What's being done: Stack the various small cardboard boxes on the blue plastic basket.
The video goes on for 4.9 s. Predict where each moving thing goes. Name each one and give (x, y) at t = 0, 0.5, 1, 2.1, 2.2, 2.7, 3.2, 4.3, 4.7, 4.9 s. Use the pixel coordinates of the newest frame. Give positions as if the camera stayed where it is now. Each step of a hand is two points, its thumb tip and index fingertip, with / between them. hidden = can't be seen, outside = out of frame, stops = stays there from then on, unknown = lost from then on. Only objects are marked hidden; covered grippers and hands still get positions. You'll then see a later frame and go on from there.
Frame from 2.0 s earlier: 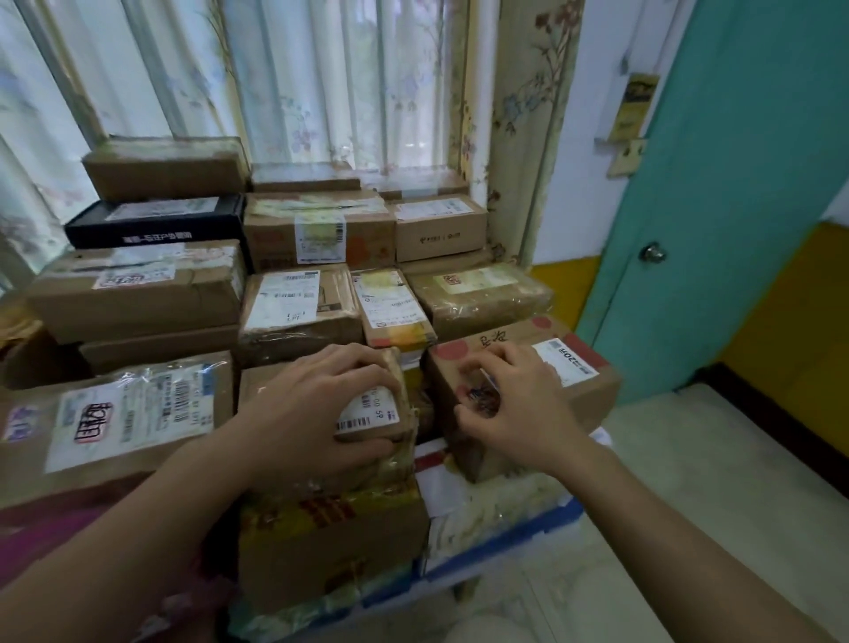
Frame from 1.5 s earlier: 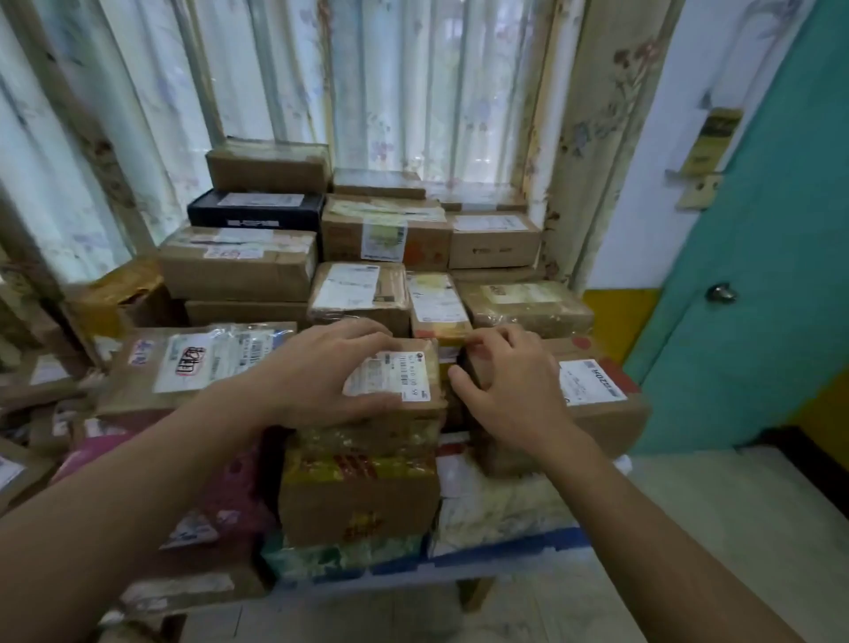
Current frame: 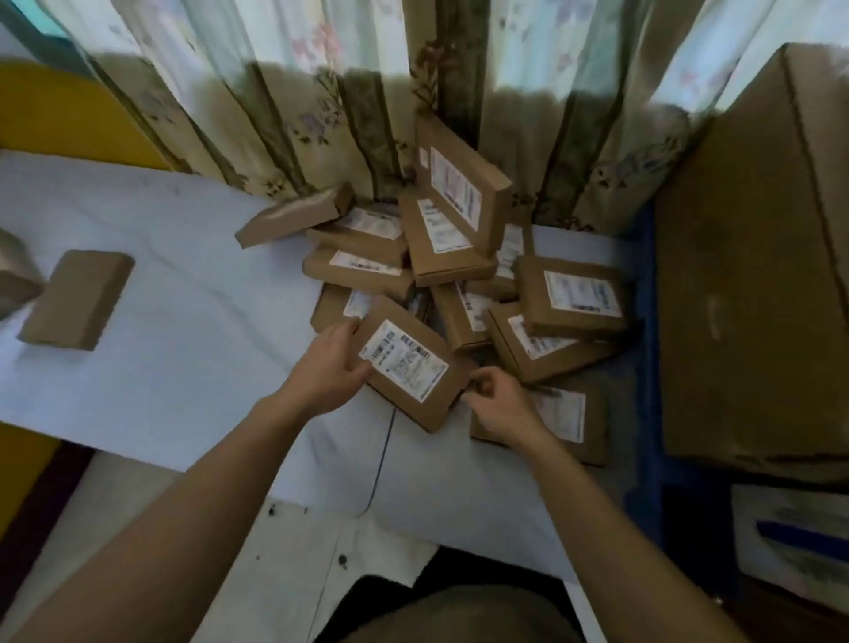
flat brown mailer box with white label: (411, 362) (392, 379) (405, 382) hidden hidden hidden outside outside stops
left hand: (375, 362)/(364, 326) (346, 353)/(340, 335) (310, 347)/(330, 245) unknown
right hand: (462, 393)/(466, 379) (424, 388)/(437, 372) (412, 469)/(486, 413) unknown

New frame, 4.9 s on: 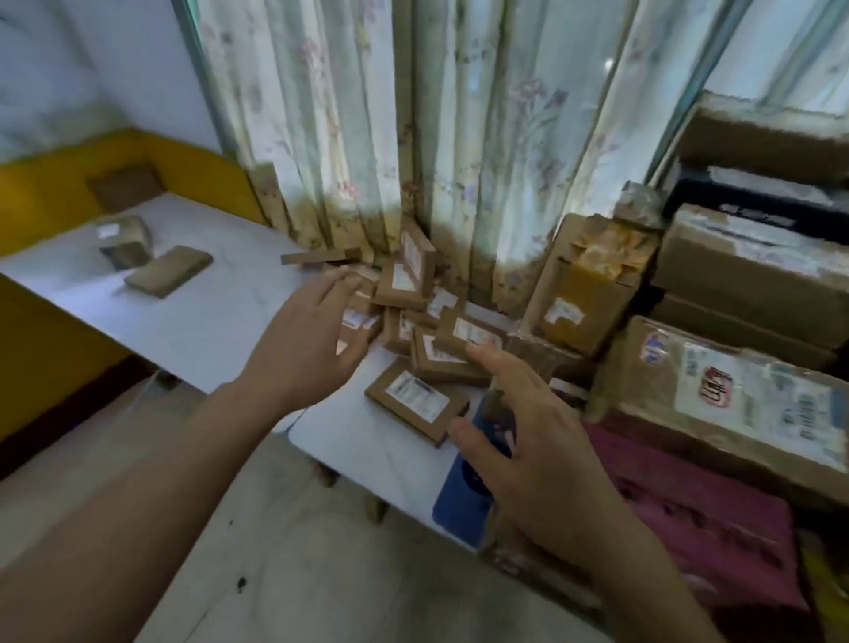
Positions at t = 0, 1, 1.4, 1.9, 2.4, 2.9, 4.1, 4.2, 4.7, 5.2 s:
flat brown mailer box with label and small sticker: (444, 358) (434, 342) (425, 350) (392, 338) (444, 437) outside outside outside outside outside
left hand: (365, 322)/(357, 278) (375, 331)/(382, 314) (371, 318)/(379, 314) (378, 289)/(388, 287) (350, 363)/(387, 340) (659, 583)/(752, 505) outside outside outside outside/(833, 306)
right hand: (448, 412)/(466, 332) (415, 349)/(417, 352) (417, 357)/(423, 356) (422, 348)/(424, 352) (425, 526)/(517, 521) outside outside outside outside outside

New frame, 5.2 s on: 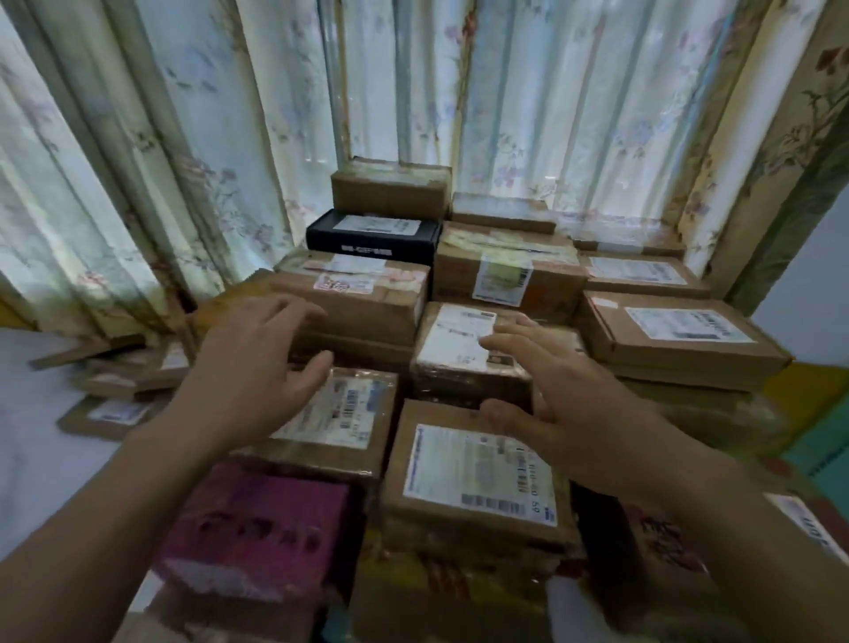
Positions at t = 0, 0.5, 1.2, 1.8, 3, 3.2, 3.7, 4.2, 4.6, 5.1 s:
flat brown mailer box with white label: (178, 495) (178, 495) (187, 481) (206, 488) (140, 359) (109, 345) (164, 515) (462, 423) (633, 349) (662, 270)
left hand: (332, 354)/(321, 320) outside (96, 500)/(105, 472) (137, 472)/(140, 470) (3, 357)/(35, 329) outside outside (257, 435)/(319, 334) (510, 356)/(532, 293) (618, 283)/(611, 252)
right hand: (479, 402)/(473, 326) outside/(18, 388) (119, 498)/(162, 475) (164, 484)/(206, 473) (77, 375)/(124, 355) outside/(52, 354) outside (365, 569)/(497, 487) (656, 428)/(707, 372) (723, 294)/(732, 263)

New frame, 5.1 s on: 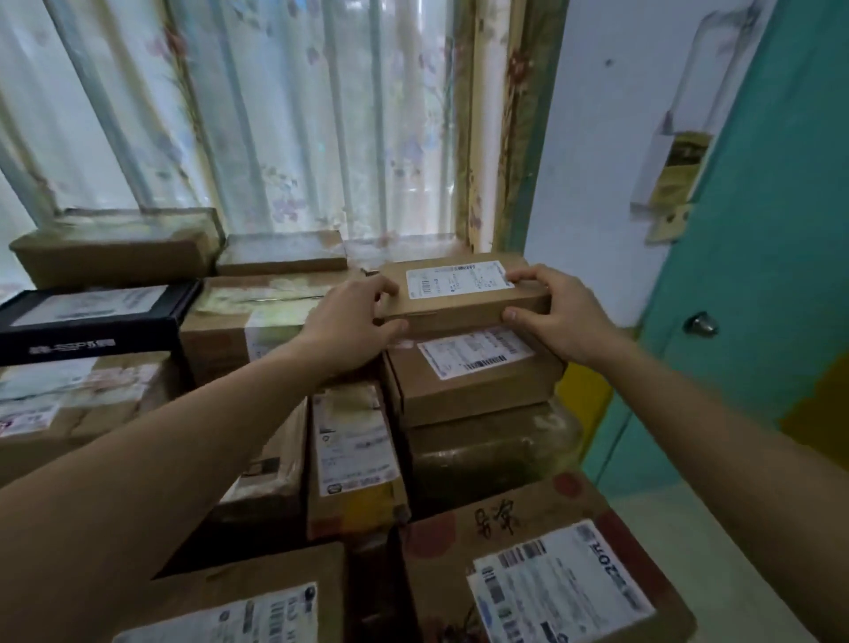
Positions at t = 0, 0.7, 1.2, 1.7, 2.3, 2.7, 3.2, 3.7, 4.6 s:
flat brown mailer box with white label: (458, 292) (440, 288) (458, 288) stops
flat brown mailer box with red-stamped label: outside outside outside outside outside outside outside outside (166, 463)
left hand: (406, 323)/(397, 288) (389, 310)/(374, 278) outside unknown
right hand: (505, 313)/(506, 279) (475, 307)/(476, 274) (144, 349)/(165, 290) outside outside outside outside outside outside/(90, 600)

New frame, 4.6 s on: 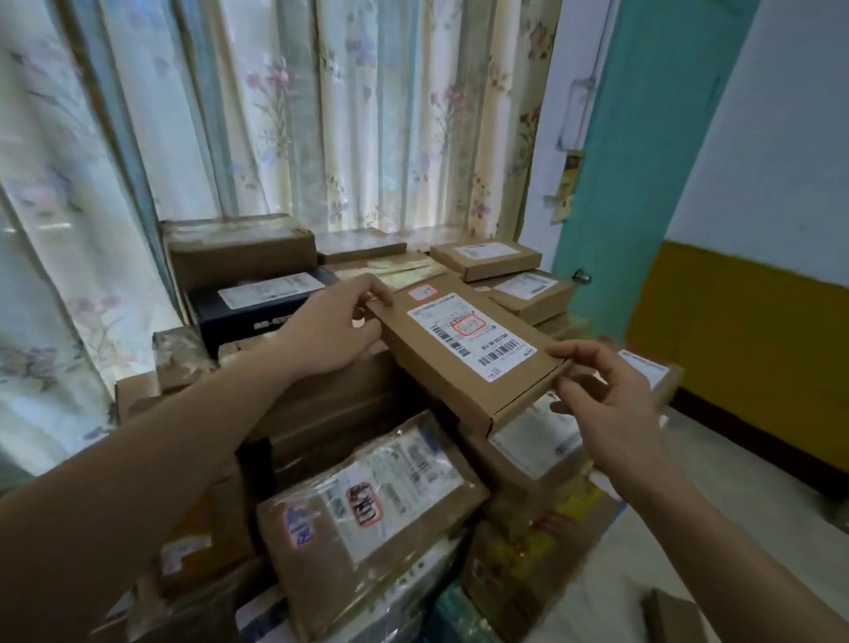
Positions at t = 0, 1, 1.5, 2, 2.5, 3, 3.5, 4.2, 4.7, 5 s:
flat brown mailer box with red-stamped label: (467, 342) (442, 349) stops
flat brown mailer box with two red-edged stickers: outside outside outside outside outside outside outside outside (617, 505) (523, 342)
left hand: (376, 323)/(391, 304) (402, 377)/(397, 352) outside outside outside outside outside outside/(44, 600) (451, 441)/(462, 401) (437, 304)/(431, 279)
right hand: (559, 377)/(549, 354) (490, 379)/(478, 349) (190, 580)/(156, 510) outside outside outside outside outside (721, 614)/(796, 488) (592, 411)/(626, 340)

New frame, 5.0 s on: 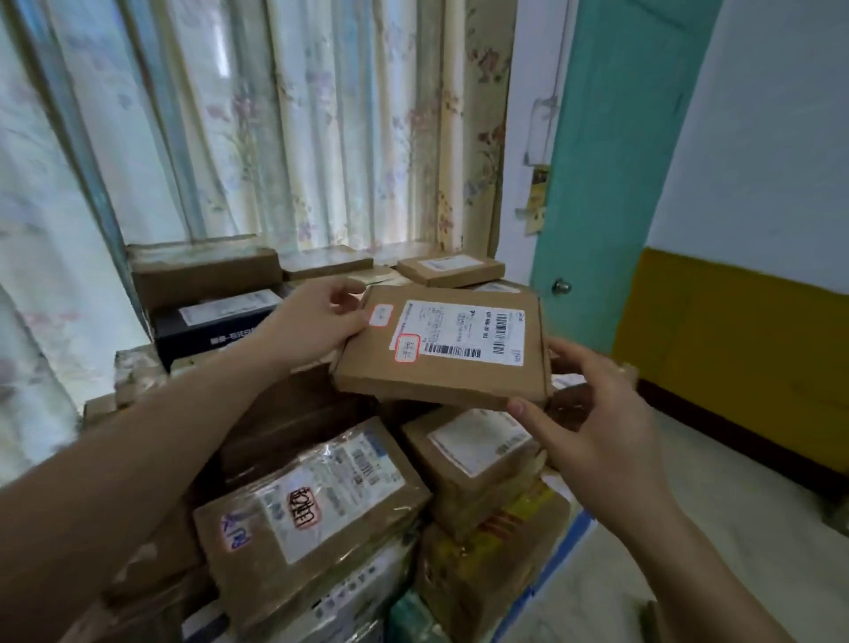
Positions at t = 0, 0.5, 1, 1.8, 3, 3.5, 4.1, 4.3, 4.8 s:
flat brown mailer box with two red-edged stickers: (448, 343) (410, 332) (402, 326) stops
flat brown mailer box with white label: outside outside outside outside outside outside (352, 557) (354, 519) (327, 397)
left hand: (372, 312)/(370, 289) (385, 294)/(378, 290) (333, 299)/(328, 281) outside outside outside (80, 642)/(117, 563) (154, 559)/(195, 521) (172, 404)/(209, 373)
right hand: (507, 405)/(538, 337) (427, 373)/(434, 332) (410, 379)/(412, 324) outside outside outside outside (427, 642)/(450, 555) (424, 433)/(434, 377)

